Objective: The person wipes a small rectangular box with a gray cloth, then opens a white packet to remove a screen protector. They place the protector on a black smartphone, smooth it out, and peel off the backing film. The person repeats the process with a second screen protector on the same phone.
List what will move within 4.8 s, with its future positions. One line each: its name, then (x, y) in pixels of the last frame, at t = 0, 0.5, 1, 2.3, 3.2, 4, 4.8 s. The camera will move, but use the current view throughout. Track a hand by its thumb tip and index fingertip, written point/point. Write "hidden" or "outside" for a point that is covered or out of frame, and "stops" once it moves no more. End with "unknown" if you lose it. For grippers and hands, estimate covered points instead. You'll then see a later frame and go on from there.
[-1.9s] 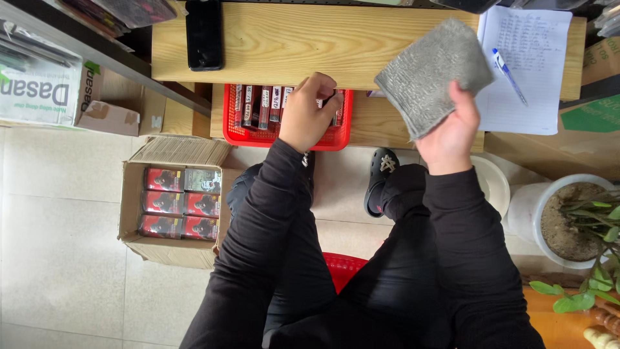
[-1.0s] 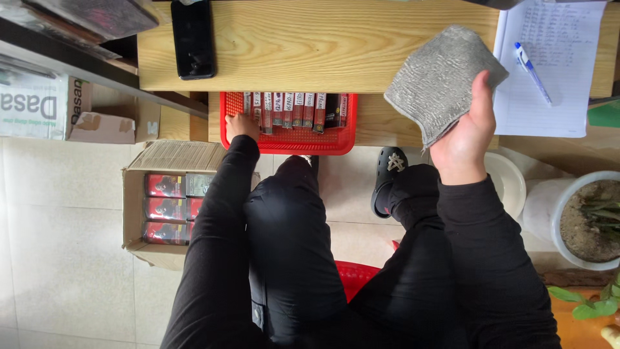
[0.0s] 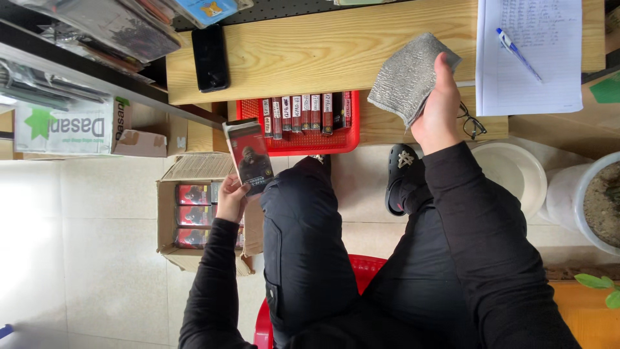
gray cloth: (409, 78) (383, 83) (406, 86) (397, 87) (306, 160) (396, 97) (351, 109)
red and black screen protector box: (249, 155) (284, 103) (367, 94) (351, 101) (290, 104) (333, 142) (340, 163)
left hand: (251, 190)/(246, 179) (328, 131)/(317, 101) (371, 114)/(352, 81) (344, 112)/(323, 72) (267, 79)/(289, 58) (320, 92)/(344, 73) (345, 102)/(366, 100)
right hand: (443, 58)/(425, 55) (413, 66)/(391, 69) (405, 90)/(385, 97) (396, 89)/(384, 110) (310, 218)/(293, 171) (415, 129)/(412, 108) (354, 147)/(354, 102)

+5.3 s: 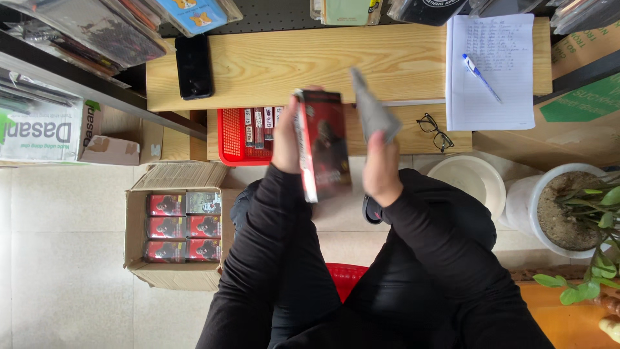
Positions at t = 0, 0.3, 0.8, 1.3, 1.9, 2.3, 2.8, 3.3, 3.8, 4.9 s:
gray cloth: (373, 111) (289, 177) (338, 130) (397, 112) (367, 139) (395, 113) (366, 133) (369, 130) (375, 132) (368, 141)
red and black screen protector box: (323, 145) (291, 122) (330, 178) (345, 152) (332, 168) (339, 149) (335, 156) (335, 161) (335, 152) (334, 169)
left hand: (295, 99)/(318, 88) (253, 94)/(279, 77) (328, 125)/(347, 111) (360, 168)/(352, 103) (342, 171)/(333, 88) (346, 176)/(330, 86) (348, 178)/(336, 94) (350, 178)/(340, 99) (356, 165)/(335, 115) (357, 172)/(339, 94)
right hand: (378, 144)/(364, 116) (288, 222)/(274, 188) (334, 166)/(335, 122) (411, 142)/(365, 90) (386, 182)/(349, 139) (404, 138)/(359, 104) (379, 166)/(351, 129) (386, 147)/(357, 123) (389, 156)/(356, 115) (387, 157)/(359, 132)

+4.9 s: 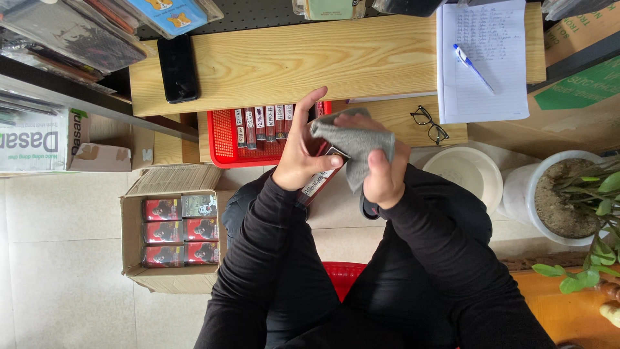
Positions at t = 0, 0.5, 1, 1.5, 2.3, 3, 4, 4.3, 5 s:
gray cloth: (356, 142) (370, 116) (300, 155) (360, 114) (352, 122) (353, 122) (352, 135) (347, 141) (326, 158)
red and black screen protector box: (323, 171) (315, 152) (304, 123) (305, 142) (297, 125) (304, 129) (281, 121) (278, 119) (319, 154)
left hand: (346, 173)/(325, 93) (285, 119)/(315, 96) (274, 110)/(302, 98) (270, 97)/(286, 91) (239, 125)/(247, 100) (279, 138)/(250, 112) (242, 121)/(222, 90) (240, 101)/(262, 84) (298, 114)/(308, 105)
right hand: (375, 157)/(346, 132) (382, 144)/(369, 113) (298, 201)/(285, 159) (380, 115)/(367, 106) (353, 127)/(341, 115) (372, 115)/(341, 109) (365, 123)/(335, 103) (371, 150)/(359, 129) (345, 219)/(314, 167)

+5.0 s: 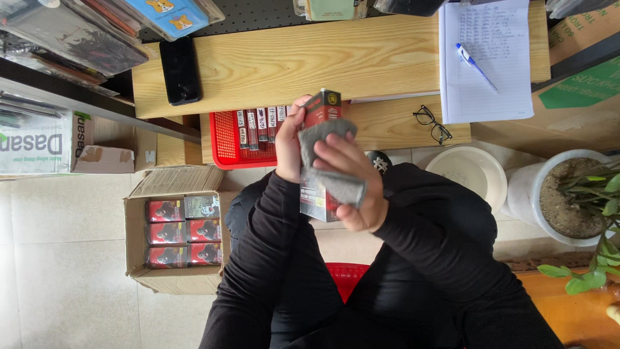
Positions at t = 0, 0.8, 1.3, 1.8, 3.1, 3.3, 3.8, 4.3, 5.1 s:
gray cloth: (327, 160) (319, 171) (343, 166) (346, 125) (363, 112) (335, 148) (346, 140) (338, 126) (313, 167)
red and black screen protector box: (321, 155) (313, 138) (304, 137) (323, 168) (322, 140) (285, 118) (280, 118) (329, 156) (319, 162)
left hand: (299, 115)/(310, 105) (294, 116)/(301, 108) (281, 107)/(288, 98) (304, 120)/(311, 113) (291, 106)/(287, 89) (243, 96)/(242, 82) (246, 94)/(256, 69) (317, 117)/(331, 106) (299, 107)/(321, 116)
right hand: (348, 221)/(316, 169) (342, 213)/(309, 178) (373, 210)/(348, 175) (354, 154)/(339, 120) (385, 111)/(360, 99) (336, 144)/(331, 139) (351, 150)/(345, 134) (334, 158)/(331, 114) (326, 199)/(301, 170)

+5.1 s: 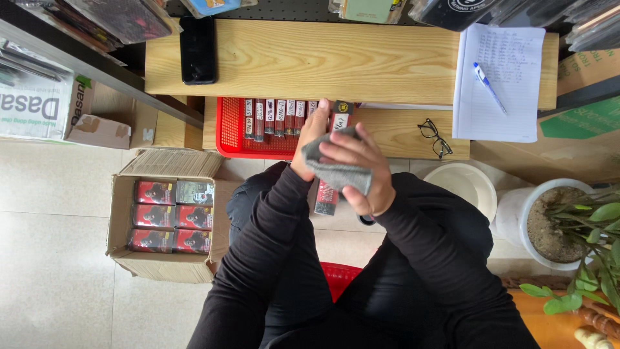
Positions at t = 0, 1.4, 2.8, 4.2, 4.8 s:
gray cloth: (335, 163) (377, 129) (379, 111) (349, 132) (313, 171)
red and black screen protector box: (331, 160) (347, 184) (349, 160) (333, 186) (304, 118)
left hand: (320, 102)/(338, 114) (357, 122)/(371, 127) (322, 117)/(328, 102) (327, 110)/(346, 110) (272, 89)/(302, 75)
right hand: (346, 196)/(322, 164) (388, 151)/(367, 126) (375, 125)/(372, 109) (338, 172)/(330, 129) (319, 221)/(305, 174)

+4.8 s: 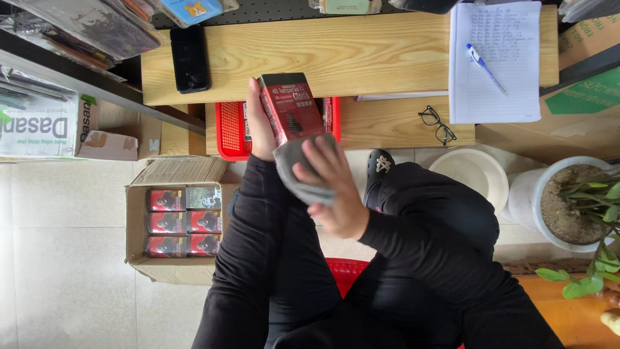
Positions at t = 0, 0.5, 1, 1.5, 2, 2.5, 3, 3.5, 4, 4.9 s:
gray cloth: (302, 169) (331, 131) (374, 97) (301, 161) (323, 135) (352, 114) (354, 131) (375, 108) (334, 152) (333, 148)
red and black screen protector box: (294, 116) (325, 182) (344, 164) (286, 110) (328, 161) (341, 172) (334, 170) (321, 139) (277, 110) (268, 108)
left hand: (259, 91)/(287, 74) (317, 101)/(339, 101) (335, 115)/(362, 116) (251, 80)/(274, 70) (304, 102)/(331, 97) (335, 128)/(343, 110) (352, 156)/(333, 110) (276, 99)/(305, 79) (221, 106)/(227, 104) (263, 116)/(207, 101)
right hand: (312, 218)/(295, 171) (327, 166)/(323, 124) (393, 101)/(376, 96) (312, 207)/(292, 166) (319, 177)/(312, 133) (358, 137)/(354, 91) (372, 171)/(343, 129) (409, 99)/(388, 97) (355, 167)/(344, 161) (354, 132)/(339, 127)

